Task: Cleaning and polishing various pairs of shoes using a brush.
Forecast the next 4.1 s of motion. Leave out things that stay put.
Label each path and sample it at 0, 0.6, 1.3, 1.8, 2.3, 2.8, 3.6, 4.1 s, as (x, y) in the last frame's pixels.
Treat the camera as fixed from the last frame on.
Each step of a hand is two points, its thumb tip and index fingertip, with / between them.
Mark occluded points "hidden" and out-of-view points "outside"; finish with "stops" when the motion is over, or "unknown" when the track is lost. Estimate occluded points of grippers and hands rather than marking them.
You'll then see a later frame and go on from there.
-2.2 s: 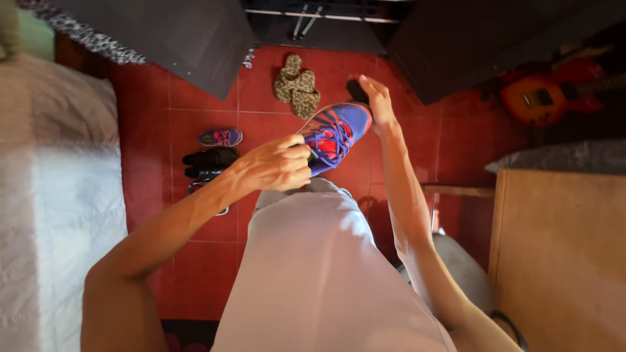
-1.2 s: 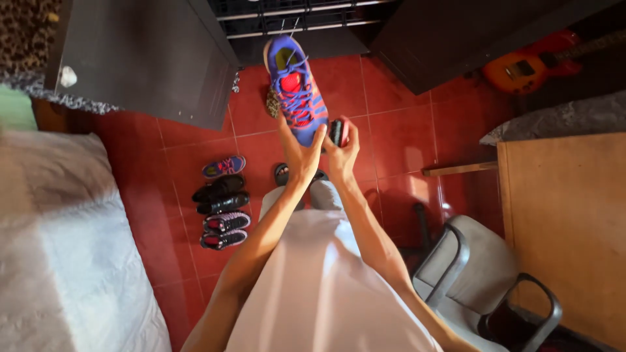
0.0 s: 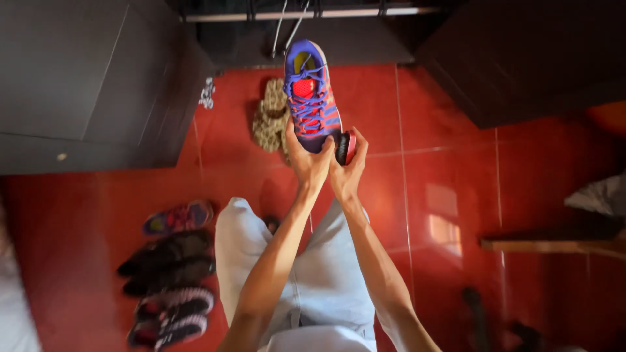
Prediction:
purple and coral running shoe: (311, 96) (307, 90) (301, 65) (300, 34) (319, 1) outside outside outside
small red shoe brush with black bristles: (345, 148) (339, 148) (336, 114) (335, 79) (361, 57) outside outside outside
left hand: (331, 137)/(294, 113) (326, 140)/(288, 117) (322, 105)/(287, 86) (321, 68)/(284, 47) (345, 50)/(299, 15) outside outside outside
right hand: (329, 144)/(352, 129) (323, 147)/(345, 131) (321, 115)/(341, 97) (321, 77)/(341, 62) (346, 52)/(367, 37) outside outside outside

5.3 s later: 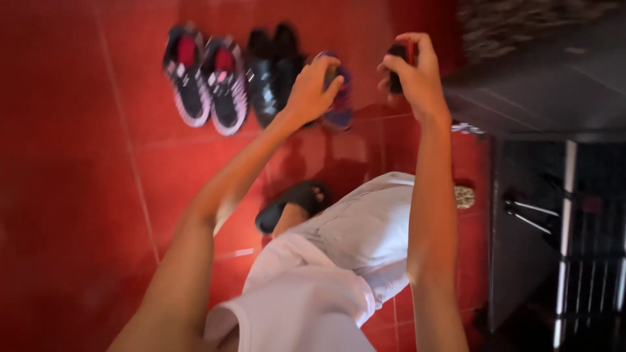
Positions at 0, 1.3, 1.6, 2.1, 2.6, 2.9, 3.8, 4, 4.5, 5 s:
purple and coral running shoe: (335, 93) (344, 93) (369, 95) (471, 189) outside outside outside outside outside outside
small red shoe brush with black bristles: (400, 66) (355, 86) (390, 81) outside outside outside outside outside outside outside
left hand: (341, 76)/(336, 61) (342, 106)/(352, 79) (371, 94)/(386, 71) (497, 175)/(487, 147) unknown
right hand: (389, 56)/(398, 38) (351, 91)/(353, 71) (379, 88)/(391, 64) outside outside outside outside outside unknown

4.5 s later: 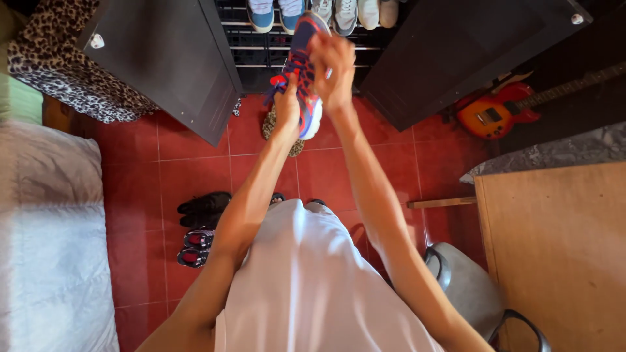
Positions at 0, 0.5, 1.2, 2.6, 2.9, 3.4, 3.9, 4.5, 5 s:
purple and coral running shoe: (305, 78) (270, 68) (271, 62) (300, 92) (291, 95) (290, 104) (301, 111) (298, 101) (293, 95)
small red shoe brush with black bristles: (321, 57) (305, 123) (295, 157) (318, 76) (370, 48) (355, 63) (345, 81) (320, 85) (304, 83)
left hand: (291, 73)/(298, 78) (251, 73)/(271, 67) (248, 69)/(264, 64) (316, 116)/(314, 117) (310, 129)/(310, 121) (307, 134)/(311, 125) (306, 142)/(305, 136) (299, 129)/(303, 116) (301, 131)/(304, 124)
right hand: (316, 53)/(314, 37) (304, 129)/(302, 124) (295, 165)/(291, 164) (316, 79)/(321, 67) (361, 47)/(365, 38) (347, 64)/(346, 54) (338, 85)/(335, 82) (313, 96)/(306, 91) (295, 94)/(291, 85)

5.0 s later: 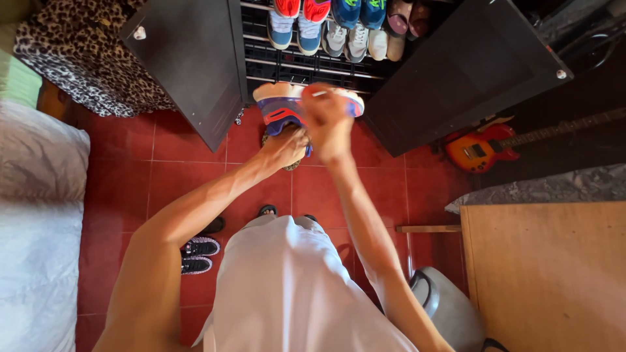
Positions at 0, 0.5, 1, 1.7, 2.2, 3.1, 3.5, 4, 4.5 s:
purple and coral running shoe: (301, 108) (298, 106) (300, 107) (298, 143) (291, 148) (287, 143) (288, 146) (290, 143) (299, 143)
small red shoe brush with black bristles: (316, 96) (381, 112) (304, 106) (343, 117) (303, 132) (305, 127) (354, 92) (339, 96) (342, 114)
left hand: (306, 143)/(309, 136) (296, 140)/(301, 134) (300, 139)/(304, 132) (287, 130)/(293, 127) (292, 118)/(290, 119) (277, 109)/(273, 110) (274, 122)/(260, 126) (273, 119)/(262, 122) (293, 110)/(296, 118)
right hand: (306, 106)/(303, 97) (379, 108)/(381, 103) (298, 118)/(295, 109) (340, 122)/(343, 114) (298, 143)/(304, 134) (302, 141)/(304, 137) (351, 87)/(352, 87) (339, 99)/(334, 83) (317, 134)/(339, 91)

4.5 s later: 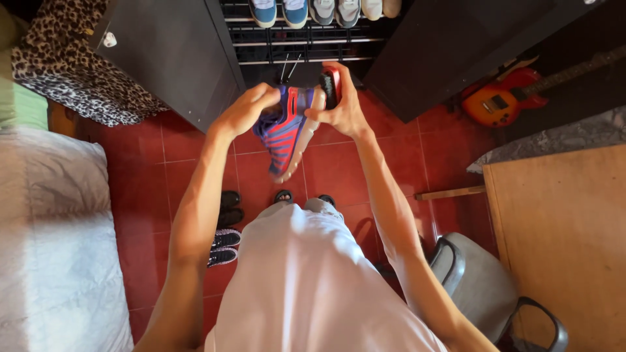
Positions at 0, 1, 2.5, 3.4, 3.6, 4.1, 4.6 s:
purple and coral running shoe: (291, 127) (294, 93) (299, 120) (298, 118) (297, 112) (302, 127) (299, 130)
small red shoe brush with black bristles: (331, 87) (303, 91) (339, 82) (358, 98) (299, 118) (364, 76) (333, 95)
left hand: (277, 93)/(283, 101) (276, 98)/(300, 87) (259, 98)/(279, 125) (231, 96)/(263, 126) (248, 98)/(271, 125) (266, 115)/(280, 138) (255, 115)/(277, 138)
right hand: (307, 114)/(323, 63) (304, 101)/(309, 76) (341, 85)/(343, 82) (365, 94)/(369, 84) (308, 125)/(310, 112) (360, 77)/(362, 72) (334, 106)/(337, 101)

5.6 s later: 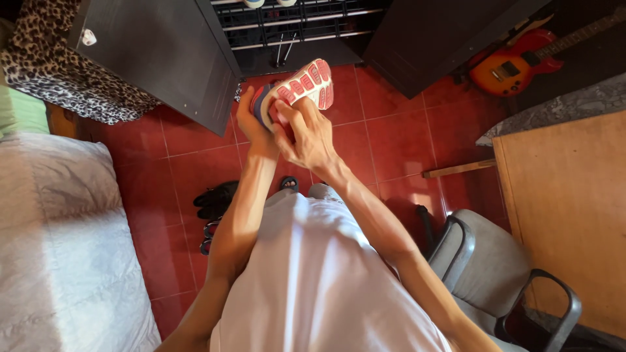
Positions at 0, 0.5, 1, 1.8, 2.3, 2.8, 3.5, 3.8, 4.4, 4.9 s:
purple and coral running shoe: (293, 96) (299, 121) (309, 104) (298, 114) (296, 116) (295, 107) (295, 117) (297, 110) (295, 117) (292, 112)
small red shoe brush with black bristles: (282, 114) (380, 83) (284, 126) (308, 110) (352, 79) (303, 108) (361, 100) (308, 103) (355, 87) (315, 101)
left hand: (248, 86)/(266, 89) (236, 108)/(269, 98) (261, 101)/(284, 98) (254, 110)/(277, 108) (237, 118)/(269, 104) (246, 106)/(273, 98) (240, 115)/(272, 104) (248, 109)/(276, 98) (239, 116)/(269, 104) (246, 108)/(270, 99)
right hand: (276, 125)/(278, 101) (381, 82)/(381, 80) (286, 133)/(285, 127) (305, 113)/(305, 110) (349, 81)/(351, 78) (304, 117)/(301, 115) (363, 88)/(365, 89) (311, 113)/(318, 121) (355, 88)/(357, 92) (323, 104)/(319, 89)

